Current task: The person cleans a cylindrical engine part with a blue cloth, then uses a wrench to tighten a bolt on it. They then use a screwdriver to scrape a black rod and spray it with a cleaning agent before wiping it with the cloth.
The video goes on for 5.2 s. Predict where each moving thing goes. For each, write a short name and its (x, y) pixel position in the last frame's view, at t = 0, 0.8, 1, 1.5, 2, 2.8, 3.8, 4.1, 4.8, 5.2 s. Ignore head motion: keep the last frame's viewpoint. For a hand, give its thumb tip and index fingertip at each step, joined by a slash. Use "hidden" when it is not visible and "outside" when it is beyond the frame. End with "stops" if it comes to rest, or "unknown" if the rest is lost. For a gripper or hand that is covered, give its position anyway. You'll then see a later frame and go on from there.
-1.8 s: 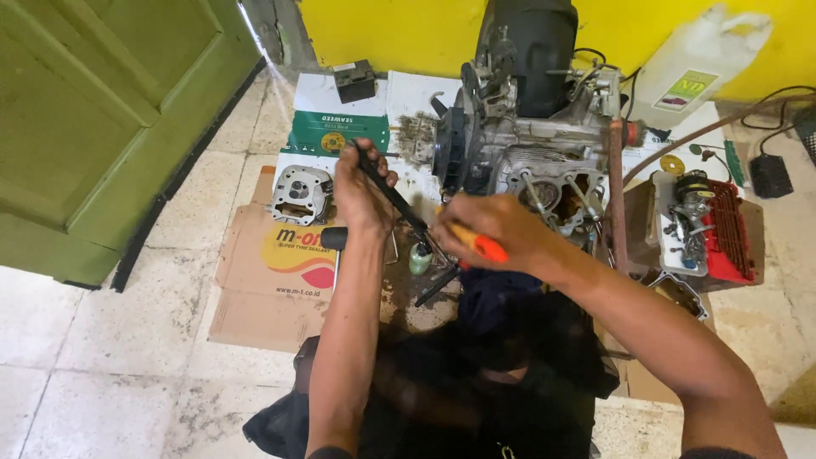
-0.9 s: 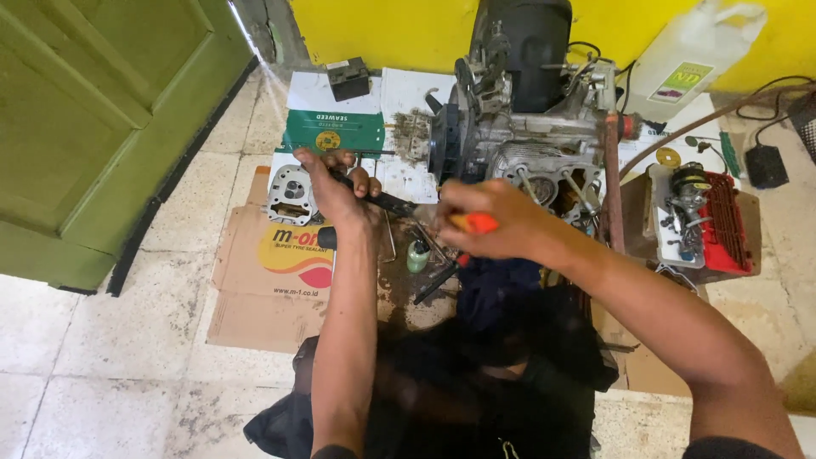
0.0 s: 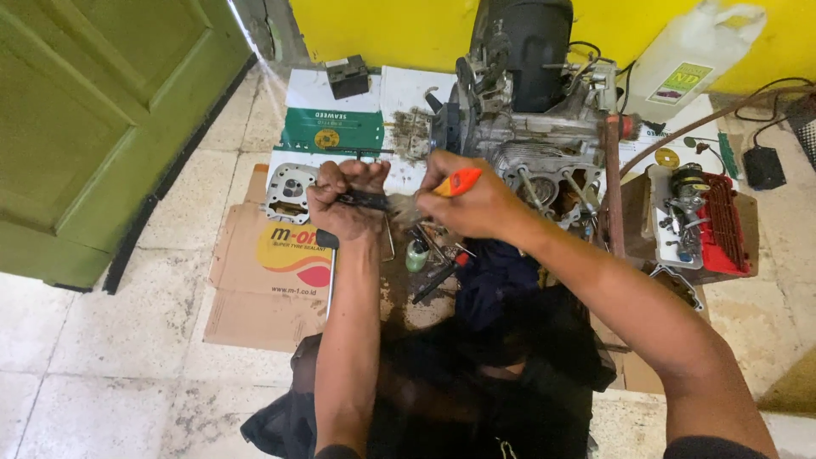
flat black rod (chain guide): (361, 199) (358, 202) (376, 203) (371, 165) (376, 176) (357, 180) (364, 199) (366, 197) (376, 204) (387, 199)
orange-handled brush: (444, 190) (417, 199) (434, 207) (407, 191) (414, 205) (423, 274) (462, 266) hidden hidden hidden
white spray bottle: hidden hidden hidden hidden hidden (371, 230) (371, 230) (371, 230) (413, 241) (416, 212)
left hand: (329, 188)/(339, 190) (335, 183)/(355, 194) (330, 165)/(335, 137) (351, 158)/(396, 167) (338, 176)/(395, 168) (346, 147)/(354, 132) (373, 208)/(358, 207) (380, 203)/(361, 207) (404, 214)/(415, 207) (428, 200)/(405, 194)
right hand: (418, 199)/(428, 190) (391, 206)/(400, 202) (419, 224)/(434, 209) (376, 187)/(389, 182) (386, 201)/(402, 198) (420, 271)/(413, 264) (472, 296)/(462, 272) (417, 274)/(426, 234) (413, 275)/(393, 244) (398, 245)/(406, 225)

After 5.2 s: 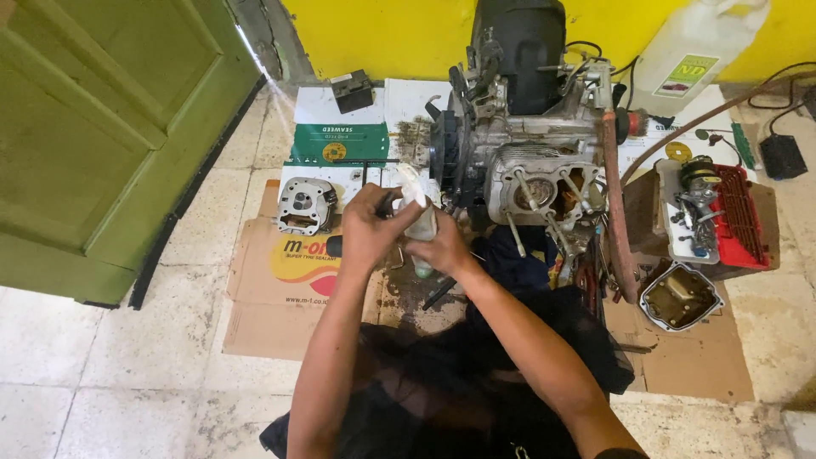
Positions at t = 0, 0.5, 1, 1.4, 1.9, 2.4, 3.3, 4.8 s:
flat black rod (chain guide): (385, 205) (393, 206) (384, 203) (404, 199) (390, 198) (395, 185) (408, 181) (411, 162)
white spray bottle: (418, 217) (422, 232) (437, 210) (437, 231) (436, 230) (431, 219) (440, 210) (445, 226)
left hand: (425, 204)/(403, 199) (428, 213)/(404, 227) (426, 217)/(414, 193) (426, 196)/(429, 178) (381, 160)/(399, 165) (383, 155)/(395, 151) (401, 142)/(395, 134) (404, 136)/(390, 115)
right hand: (400, 250)/(408, 230) (413, 267)/(407, 239) (410, 210)/(433, 187) (425, 206)/(428, 164) (420, 179)/(411, 149) (412, 170)/(405, 140) (431, 165)/(425, 136) (430, 178)/(425, 153)

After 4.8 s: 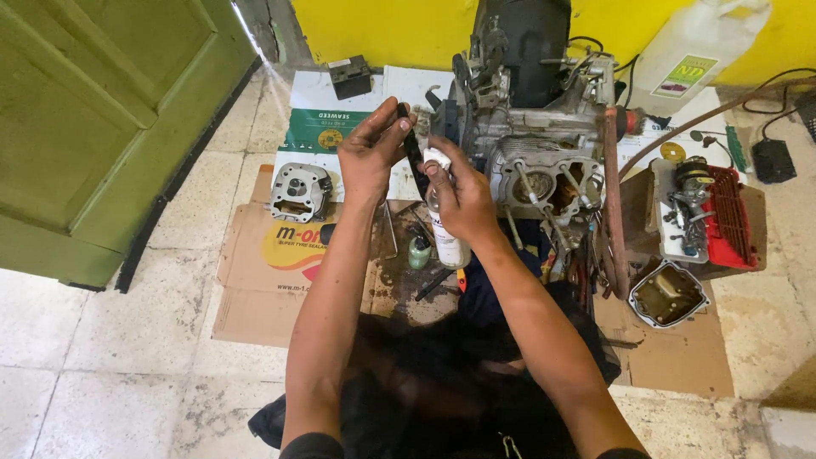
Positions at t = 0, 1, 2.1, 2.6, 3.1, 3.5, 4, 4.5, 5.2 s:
flat black rod (chain guide): (413, 150) (406, 149) (397, 143) (384, 136) (388, 147) (401, 170) (410, 158) (404, 154) (396, 138)
white spray bottle: (444, 217) (443, 213) (446, 222) (448, 232) (442, 220) (443, 211) (441, 202) (446, 221) (448, 234)
left hand: (407, 123)/(394, 102) (404, 114)/(389, 99) (383, 108)/(372, 94) (360, 101)/(348, 92) (375, 116)/(371, 91) (382, 113)/(396, 104) (398, 116)/(408, 96) (393, 122)/(399, 112) (377, 111)/(381, 95)
right hand: (433, 167)/(428, 141) (428, 169)/(422, 145) (432, 187)/(429, 161) (437, 196)/(432, 173) (425, 173)/(419, 156) (428, 163)/(422, 139) (425, 151)/(421, 132) (427, 179)/(425, 159) (432, 193)/(429, 177)

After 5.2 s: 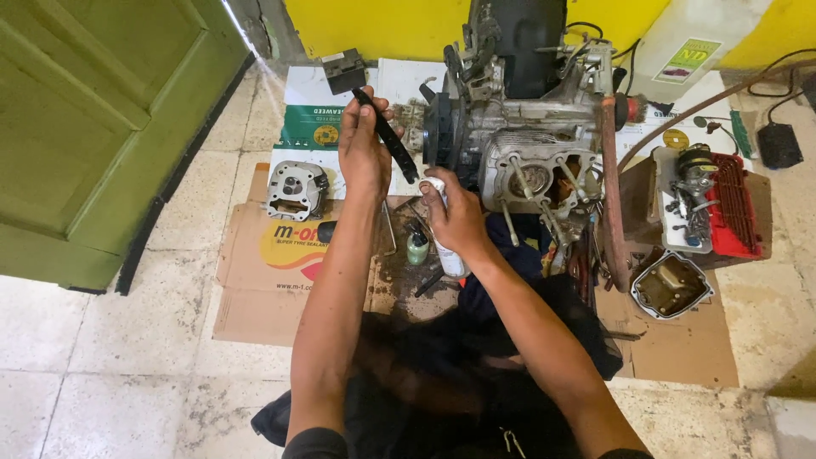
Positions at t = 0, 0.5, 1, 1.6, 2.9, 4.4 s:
flat black rod (chain guide): (386, 134) (381, 134) (382, 151) (387, 152) (401, 124) (385, 168)
white spray bottle: (442, 231) (438, 232) (430, 217) (419, 196) (388, 275) (395, 271)
dark blue cloth: (513, 249) (513, 249) (513, 249) (513, 249) (513, 249) (496, 265)
left hand: (365, 107)/(369, 90) (358, 105)/(349, 90) (357, 118)/(377, 106) (370, 122)/(385, 113) (407, 124)/(406, 102) (360, 151)/(354, 142)
right hand: (424, 189)/(422, 173) (423, 188)/(421, 173) (409, 169)/(405, 156) (395, 142)/(391, 128) (369, 271)/(367, 252) (539, 245)/(537, 248)

